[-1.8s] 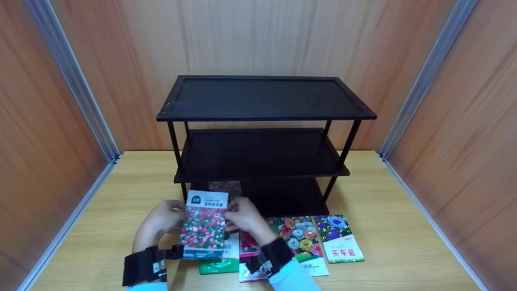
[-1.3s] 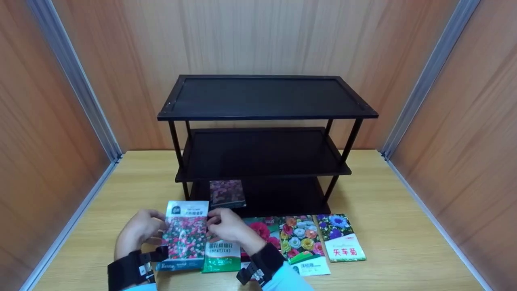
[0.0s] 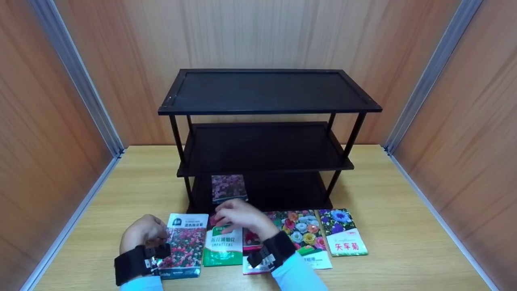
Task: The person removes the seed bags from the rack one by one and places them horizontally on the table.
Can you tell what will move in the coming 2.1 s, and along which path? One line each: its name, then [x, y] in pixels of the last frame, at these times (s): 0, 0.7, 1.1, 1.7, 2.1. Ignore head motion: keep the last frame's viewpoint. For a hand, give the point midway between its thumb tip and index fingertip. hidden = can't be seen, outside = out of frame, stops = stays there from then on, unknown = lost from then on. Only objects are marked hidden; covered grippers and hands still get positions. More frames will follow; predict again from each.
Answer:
left hand: [163, 235] [163, 236] [164, 235] [171, 206] [202, 191]
right hand: [213, 213] [222, 206] [223, 206] [234, 194] [244, 177]

